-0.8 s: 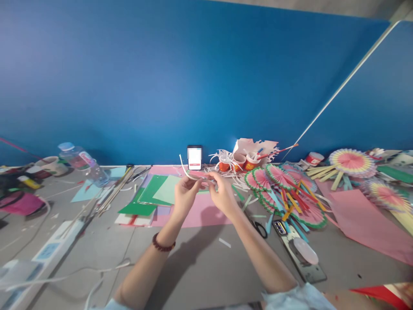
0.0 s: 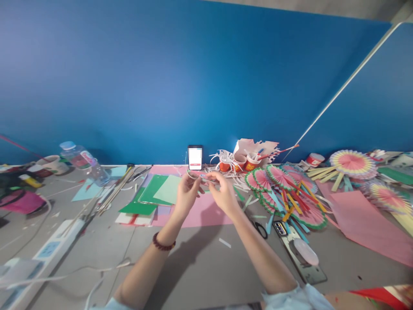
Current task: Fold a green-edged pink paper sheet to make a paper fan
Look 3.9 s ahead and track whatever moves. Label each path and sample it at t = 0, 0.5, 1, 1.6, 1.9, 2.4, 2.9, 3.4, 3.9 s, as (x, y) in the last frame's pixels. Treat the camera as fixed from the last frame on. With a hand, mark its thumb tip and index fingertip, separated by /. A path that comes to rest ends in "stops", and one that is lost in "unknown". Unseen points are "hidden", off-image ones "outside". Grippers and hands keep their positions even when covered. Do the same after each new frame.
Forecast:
green paper strip with adhesive back: (193, 177) (191, 177) (193, 178) (193, 178) (191, 183) (190, 175) (171, 168) (177, 168) (203, 178)
curled green paper strip with white backing: (197, 178) (197, 179) (199, 179) (202, 181) (207, 179) (220, 170) (204, 177) (190, 181) (170, 187)
left hand: (204, 176)/(199, 180) (206, 180)/(204, 182) (207, 180)/(205, 184) (208, 181)/(207, 184) (210, 184)/(209, 186) (201, 176)/(198, 180) (187, 170)/(181, 166) (191, 180)/(175, 158) (208, 199)/(203, 170)
right hand: (210, 182)/(204, 177) (209, 182)/(206, 178) (211, 184)/(207, 178) (212, 183)/(209, 176) (213, 183)/(213, 173) (224, 171)/(226, 167) (209, 180)/(206, 178) unknown

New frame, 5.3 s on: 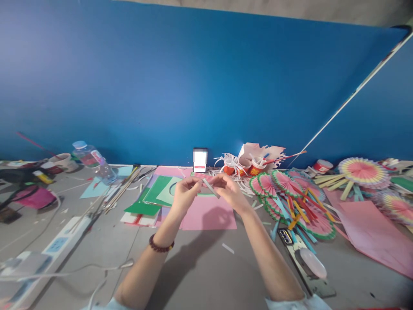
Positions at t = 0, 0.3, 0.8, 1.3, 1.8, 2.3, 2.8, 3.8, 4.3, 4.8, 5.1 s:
green paper strip with adhesive back: (208, 185) (208, 184) (211, 188) (214, 201) (216, 204) (212, 195) (200, 191) (205, 188) (209, 190) (212, 189) (218, 197)
white tape backing strip: hidden hidden hidden hidden (215, 181) (223, 175) (290, 179) (228, 161) (225, 159) (223, 159) hidden
left hand: (204, 182)/(204, 185) (208, 183)/(208, 187) (208, 185)/(211, 189) (209, 186)/(213, 189) (209, 182)/(209, 185) (195, 176)/(195, 179) (189, 174)/(188, 176) (193, 174)/(192, 177) (201, 178)/(199, 184) (207, 182)/(205, 185) (217, 189)/(214, 197)
right hand: (215, 188)/(212, 184) (215, 185)/(208, 184) (216, 184)/(209, 185) (217, 184)/(212, 185) (217, 179)/(216, 180) (236, 171)/(237, 172) (309, 171)/(306, 177) (228, 165)/(229, 162) (229, 160)/(227, 164) (223, 165)/(219, 167) (213, 195)/(210, 205)

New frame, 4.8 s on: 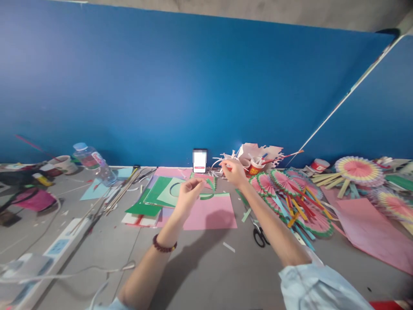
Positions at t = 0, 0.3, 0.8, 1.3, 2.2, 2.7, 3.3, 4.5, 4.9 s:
green paper strip with adhesive back: (212, 189) (218, 196) (224, 206) (224, 211) (222, 219) (209, 223) (203, 224) stops
left hand: (208, 181)/(206, 185) (217, 188)/(215, 196) (223, 197)/(222, 202) (222, 198)/(222, 202) (211, 244)/(212, 231) (208, 246)/(210, 234) (203, 243)/(208, 235) (191, 234)/(193, 237) (182, 225)/(183, 222)
right hand: (223, 164)/(219, 167) (214, 194)/(211, 205) (227, 204)/(222, 210) (225, 208)/(222, 209) (211, 211)/(214, 212) (197, 221)/(204, 223) (197, 224)/(202, 226) stops

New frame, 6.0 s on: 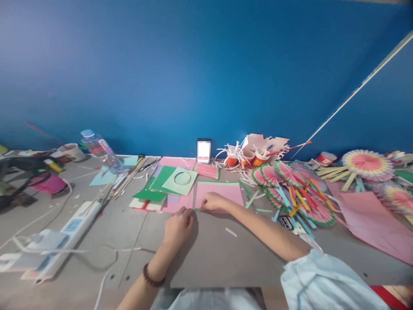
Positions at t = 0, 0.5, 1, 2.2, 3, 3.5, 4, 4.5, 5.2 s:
green paper strip with adhesive back: (206, 211) (207, 211) (207, 211) (212, 210) (212, 211) (213, 211) (214, 212) stops
left hand: (188, 216)/(192, 215) (189, 219)/(195, 212) (191, 220)/(196, 211) (191, 220)/(196, 211) (190, 220)/(196, 211) (190, 220)/(195, 211) (190, 218)/(194, 213) (207, 223)/(212, 212) (213, 226)/(215, 210)
right hand: (200, 211)/(205, 213) (200, 211)/(205, 213) (201, 211)/(205, 213) (215, 209)/(213, 209) (218, 210)/(215, 211) (218, 210)/(215, 211) (219, 210)/(216, 212) (219, 211)/(215, 211) (226, 212)/(223, 212)

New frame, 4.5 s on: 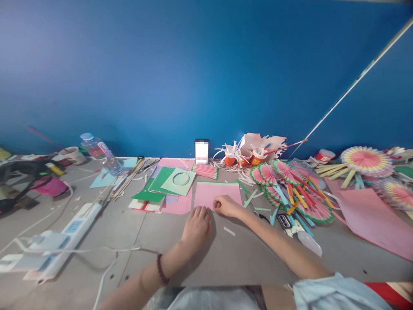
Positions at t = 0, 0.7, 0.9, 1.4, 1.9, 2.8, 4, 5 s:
left hand: (205, 223)/(210, 212) (210, 225)/(213, 210) (210, 225)/(214, 209) (210, 226)/(214, 210) (210, 225)/(214, 210) (210, 225)/(214, 210) (191, 204)/(191, 201) (181, 191)/(185, 190)
right hand: (217, 210)/(213, 211) (224, 211)/(221, 212) (225, 211)/(221, 211) (226, 211)/(222, 213) (226, 211)/(222, 212) (223, 226)/(214, 213) (227, 228)/(223, 215) (246, 187)/(245, 187)

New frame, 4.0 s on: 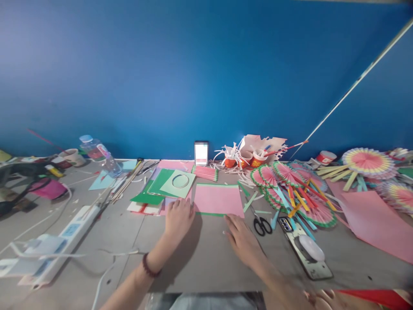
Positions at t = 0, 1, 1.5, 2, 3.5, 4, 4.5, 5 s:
curled green paper strip with white backing: (181, 182) (180, 186) (185, 185) (212, 201) (211, 207) (210, 216) (212, 206) (213, 201)
left hand: (190, 207)/(191, 203) (181, 193)/(185, 192) (187, 194)/(190, 192) (209, 208)/(208, 210) (206, 206)/(213, 208) (199, 197)/(203, 205) (201, 198)/(205, 204) (206, 206)/(208, 198)
right hand: (228, 231)/(223, 218) (246, 190)/(246, 189) (248, 189)/(246, 191) (216, 209)/(210, 198) (218, 207)/(213, 203) (222, 205)/(223, 199) (218, 205)/(215, 206) (215, 211)/(216, 213)

